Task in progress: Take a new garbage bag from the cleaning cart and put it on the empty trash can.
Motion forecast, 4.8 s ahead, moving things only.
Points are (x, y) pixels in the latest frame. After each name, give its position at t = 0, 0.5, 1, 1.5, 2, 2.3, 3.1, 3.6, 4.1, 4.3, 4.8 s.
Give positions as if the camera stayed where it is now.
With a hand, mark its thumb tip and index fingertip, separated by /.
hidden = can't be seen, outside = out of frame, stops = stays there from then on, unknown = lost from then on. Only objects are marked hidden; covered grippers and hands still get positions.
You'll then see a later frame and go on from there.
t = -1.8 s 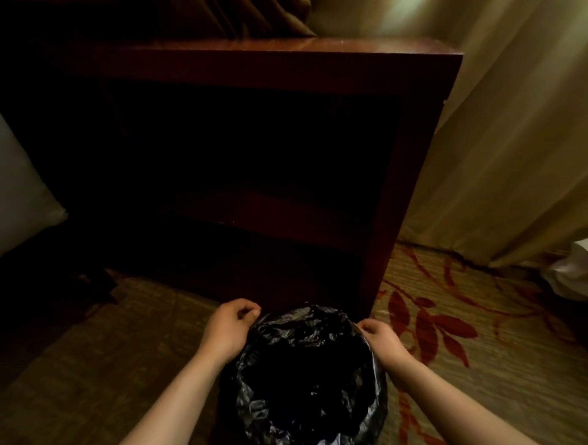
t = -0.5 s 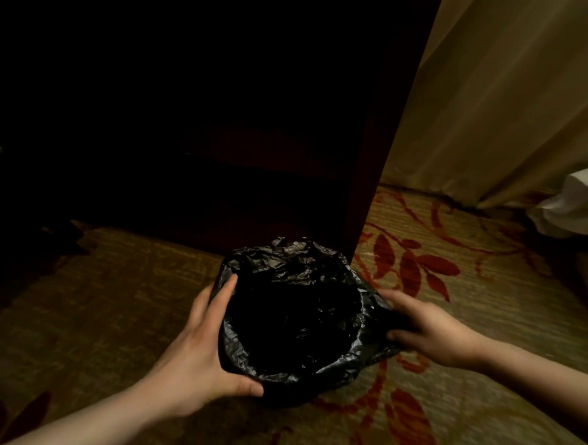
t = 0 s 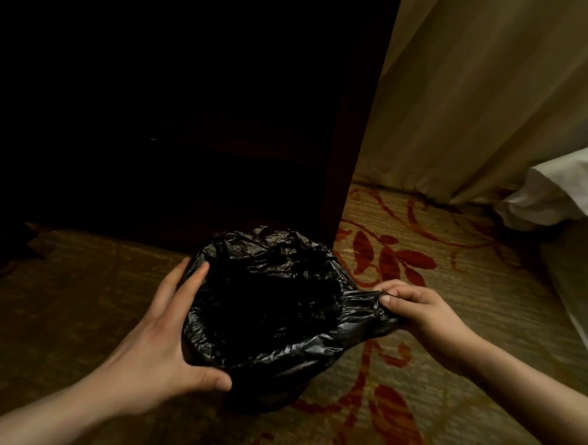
left hand: (227, 397)/(204, 259) (233, 396)/(202, 265) (234, 401)/(200, 269) (236, 403)/(201, 270) (234, 408)/(201, 273) (229, 370)/(200, 268) (230, 372)/(205, 273) (228, 368)/(208, 274) stops
right hand: (381, 298)/(378, 313) (358, 305)/(355, 293) (367, 317)/(360, 307) (355, 302)/(359, 294) (350, 312)/(339, 300) (358, 304)/(363, 311) (355, 302)/(344, 299) (338, 295)/(345, 293) (334, 314)/(331, 311) stops

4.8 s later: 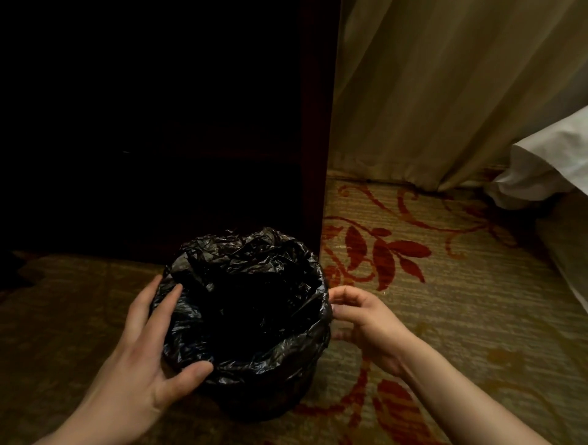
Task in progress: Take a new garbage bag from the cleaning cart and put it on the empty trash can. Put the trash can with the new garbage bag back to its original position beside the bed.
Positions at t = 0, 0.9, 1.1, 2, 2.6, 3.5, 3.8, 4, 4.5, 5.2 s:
small black round trash can: (252, 360) (254, 357) (257, 357) (392, 310) (408, 323) stops
black plastic garbage bag: (246, 303) (249, 301) (254, 298) (405, 254) (396, 237) stops
left hand: (203, 374)/(184, 281) (176, 319)/(179, 298) (179, 321)/(187, 298) (353, 248)/(357, 234) (385, 263)/(362, 215) outside unknown
right hand: (327, 311)/(320, 305) (323, 286)/(323, 295) (327, 288)/(327, 292) (479, 263)/(472, 268) (432, 249)/(456, 222) outside unknown

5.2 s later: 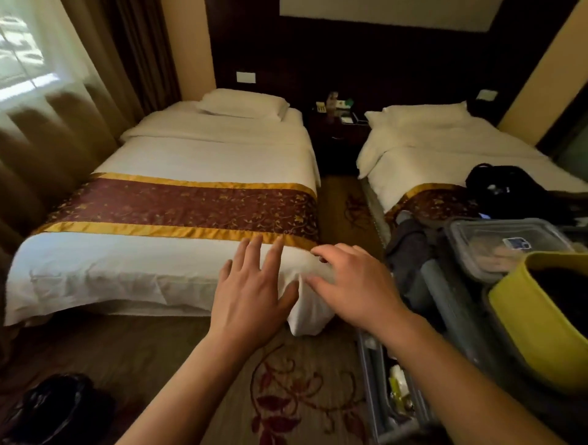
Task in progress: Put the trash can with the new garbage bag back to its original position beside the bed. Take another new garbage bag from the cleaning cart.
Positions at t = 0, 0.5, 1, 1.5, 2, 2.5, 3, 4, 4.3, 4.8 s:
left hand: (299, 276)/(280, 233) (482, 314)/(464, 258) outside outside/(582, 264) outside/(577, 264) outside outside unknown
right hand: (303, 271)/(308, 244) (486, 307)/(493, 285) outside outside outside outside outside unknown

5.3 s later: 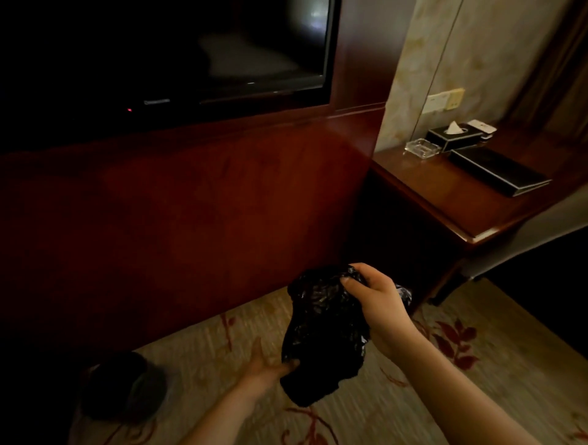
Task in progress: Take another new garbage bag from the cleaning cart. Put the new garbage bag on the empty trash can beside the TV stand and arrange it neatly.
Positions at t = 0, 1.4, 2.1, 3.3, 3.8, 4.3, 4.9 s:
black plastic garbage bag: (326, 330) (66, 368) (74, 395) (111, 381) (113, 386) (116, 385) (118, 388)
left hand: (298, 354)/(257, 338) outside (15, 412)/(17, 409) (75, 392)/(85, 384) (85, 397)/(76, 397) (106, 409)/(92, 388) (116, 418)/(91, 388)
right hand: (342, 275)/(334, 275) (129, 331)/(122, 341) (115, 358)/(109, 366) (112, 393)/(113, 388) (114, 398)/(121, 396) (132, 410)/(127, 407) (133, 390)/(130, 385)

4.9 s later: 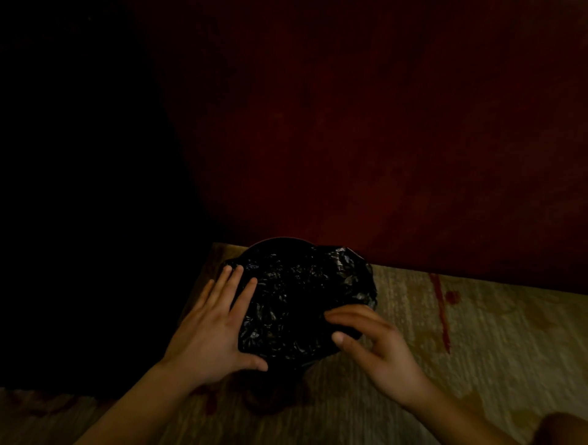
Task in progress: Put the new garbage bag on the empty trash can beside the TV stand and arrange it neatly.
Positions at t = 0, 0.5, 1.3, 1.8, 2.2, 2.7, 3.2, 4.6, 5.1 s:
black plastic garbage bag: (299, 305) (289, 307) (287, 298) (284, 303) (282, 301) (285, 301) (285, 304) (296, 302) (294, 299)
left hand: (273, 365)/(250, 271) (271, 376)/(250, 273) (207, 244)/(206, 243) (207, 260)/(213, 259) (206, 259)/(202, 256) (259, 343)/(219, 270) (266, 375)/(247, 338) (283, 333)/(260, 269) (292, 333)/(277, 298)
right hand: (336, 331)/(325, 314) (340, 301)/(336, 283) (357, 240)/(353, 239) (340, 257)/(339, 264) (355, 290)/(352, 281) (357, 321)/(350, 314) (331, 342)/(327, 282) (357, 325)/(354, 316) (365, 327)/(355, 316)

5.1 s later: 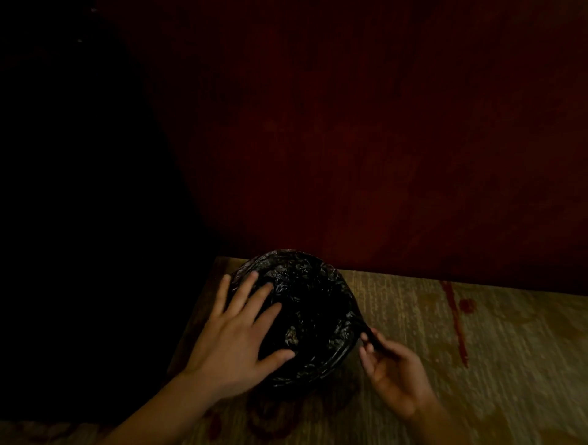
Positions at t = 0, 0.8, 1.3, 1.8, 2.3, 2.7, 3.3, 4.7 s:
left hand: (293, 351)/(278, 313) (283, 339)/(272, 302) (281, 336)/(272, 304) (278, 336)/(269, 311) (277, 334)/(268, 319) (278, 333)/(268, 310) (276, 333)/(266, 316) (276, 331)/(268, 318)
right hand: (373, 342)/(361, 330) (358, 319)/(363, 321) (357, 346)/(353, 341) (362, 334)/(378, 345) (364, 339)/(362, 326) (367, 335)/(364, 333) (367, 332)/(355, 319) (350, 328)/(346, 331)

